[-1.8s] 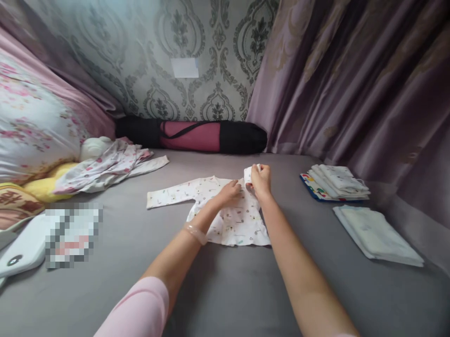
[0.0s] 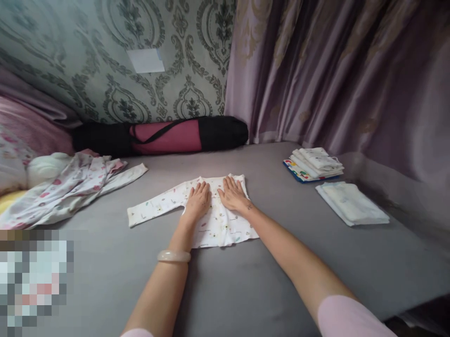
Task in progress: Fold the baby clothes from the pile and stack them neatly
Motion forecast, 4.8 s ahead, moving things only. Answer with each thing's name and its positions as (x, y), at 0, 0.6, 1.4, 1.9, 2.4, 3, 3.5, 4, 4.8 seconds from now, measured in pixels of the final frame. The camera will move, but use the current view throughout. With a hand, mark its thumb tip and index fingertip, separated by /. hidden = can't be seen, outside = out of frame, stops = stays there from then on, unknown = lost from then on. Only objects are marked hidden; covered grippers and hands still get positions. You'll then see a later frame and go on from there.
left hand: (209, 193)/(209, 185) (209, 193)/(206, 184) (145, 197)/(141, 195) (142, 215)/(137, 212) (134, 197)/(133, 199) (167, 166)/(167, 173) (197, 169)/(207, 172) (191, 191)/(194, 184) (196, 194)/(194, 186)
right hand: (219, 189)/(224, 179) (231, 186)/(241, 177) (196, 195)/(200, 183) (184, 194)/(187, 183) (179, 196)/(185, 183) (202, 172)/(199, 174) (228, 171)/(215, 180) (228, 183)/(224, 180) (238, 186)/(235, 180)

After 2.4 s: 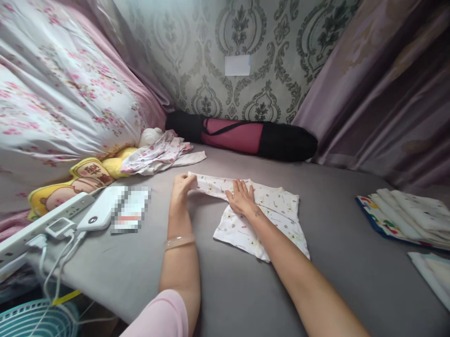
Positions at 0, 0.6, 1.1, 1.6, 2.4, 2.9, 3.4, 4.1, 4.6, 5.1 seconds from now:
left hand: (195, 178)/(194, 180) (234, 162)/(229, 168) (258, 174)/(264, 179) (239, 191)/(242, 185) (242, 195)/(242, 187) (245, 195)/(246, 196) (244, 198)/(245, 193) (245, 194)/(247, 187) (248, 194)/(246, 186) (251, 187)/(252, 180)
right hand: (227, 191)/(235, 181) (256, 177)/(251, 178) (285, 186)/(266, 190) (279, 198)/(274, 192) (289, 205)/(287, 197) (253, 183)/(252, 188) (242, 178)/(241, 180) (279, 202)/(279, 203) (284, 194)/(282, 193) (273, 192)/(271, 187)

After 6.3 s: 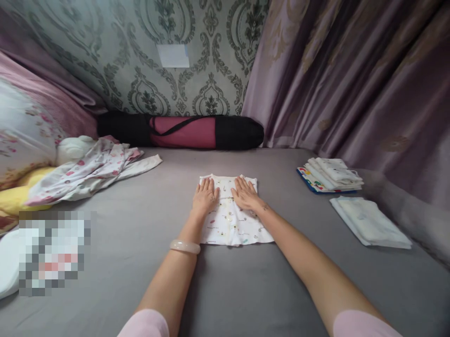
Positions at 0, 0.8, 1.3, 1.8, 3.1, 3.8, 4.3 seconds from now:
left hand: (218, 189)/(213, 180) (207, 200)/(206, 190) (196, 219)/(192, 218) (192, 225)/(189, 228) (195, 238)/(198, 219) (181, 242)/(197, 231) (189, 231)/(199, 229)
right hand: (233, 189)/(236, 180) (237, 188)/(239, 178) (214, 191)/(213, 181) (195, 193)/(197, 183) (269, 226)/(268, 220) (273, 239)/(264, 237) (275, 232)/(268, 231)

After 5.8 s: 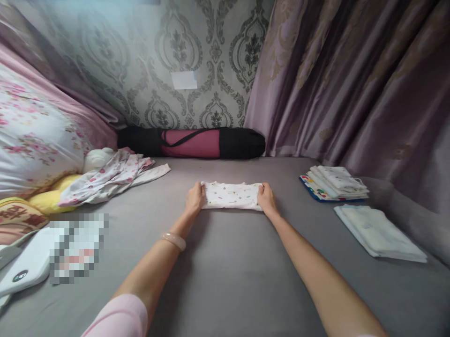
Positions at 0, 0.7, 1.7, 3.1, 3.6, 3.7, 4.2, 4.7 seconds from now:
left hand: (203, 187)/(203, 190) (204, 186)/(199, 187) (217, 196)/(212, 187) (225, 189)/(223, 183) (227, 190)/(224, 186) (226, 190)/(229, 184) (226, 190)/(229, 188) (228, 193)/(231, 192)
right hand: (261, 187)/(260, 186) (261, 188)/(263, 191) (252, 197)/(253, 188) (238, 202)/(233, 206) (241, 191)/(238, 185) (241, 192)/(239, 186) (236, 189)/(235, 190) (235, 186)/(231, 186)

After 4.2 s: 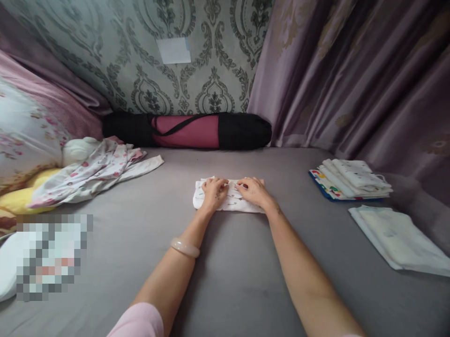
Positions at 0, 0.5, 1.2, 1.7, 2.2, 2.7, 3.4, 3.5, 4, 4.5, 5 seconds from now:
left hand: (226, 188)/(229, 185) (227, 192)/(231, 190) (226, 185)/(230, 176) (215, 197)/(226, 189) (213, 185)/(215, 184) (207, 185)/(212, 180) (230, 194)/(223, 182) (226, 192)/(217, 181) (220, 193)/(213, 181) (204, 202)/(201, 192) (198, 199)/(201, 190)
right hand: (237, 187)/(236, 187) (235, 183)/(231, 183) (245, 177)/(238, 172) (253, 194)/(248, 194) (255, 184)/(257, 186) (267, 183)/(264, 184) (232, 197)/(237, 186) (236, 198)/(240, 186) (253, 195)/(257, 185) (245, 195)/(249, 184) (225, 190)/(224, 179)

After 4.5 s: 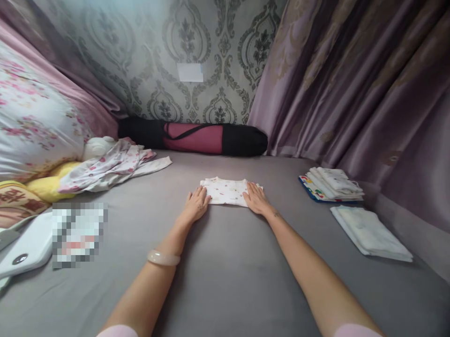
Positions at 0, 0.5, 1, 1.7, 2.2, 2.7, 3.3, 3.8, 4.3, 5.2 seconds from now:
left hand: (209, 197)/(206, 190) (204, 194)/(205, 188) (198, 194)/(203, 188) (192, 192)/(197, 186) (193, 192)/(197, 186) (205, 194)/(208, 188) (212, 199)/(214, 193) (220, 194)/(224, 192) (231, 189)/(233, 186) (232, 192)/(233, 184)
right hand: (244, 194)/(247, 185) (228, 187)/(227, 178) (223, 188)/(223, 180) (206, 187)/(209, 179) (200, 190)/(202, 182) (230, 189)/(231, 181) (254, 187)/(253, 179) (258, 191)/(259, 198) (252, 192)/(254, 193) (237, 179)/(240, 180)

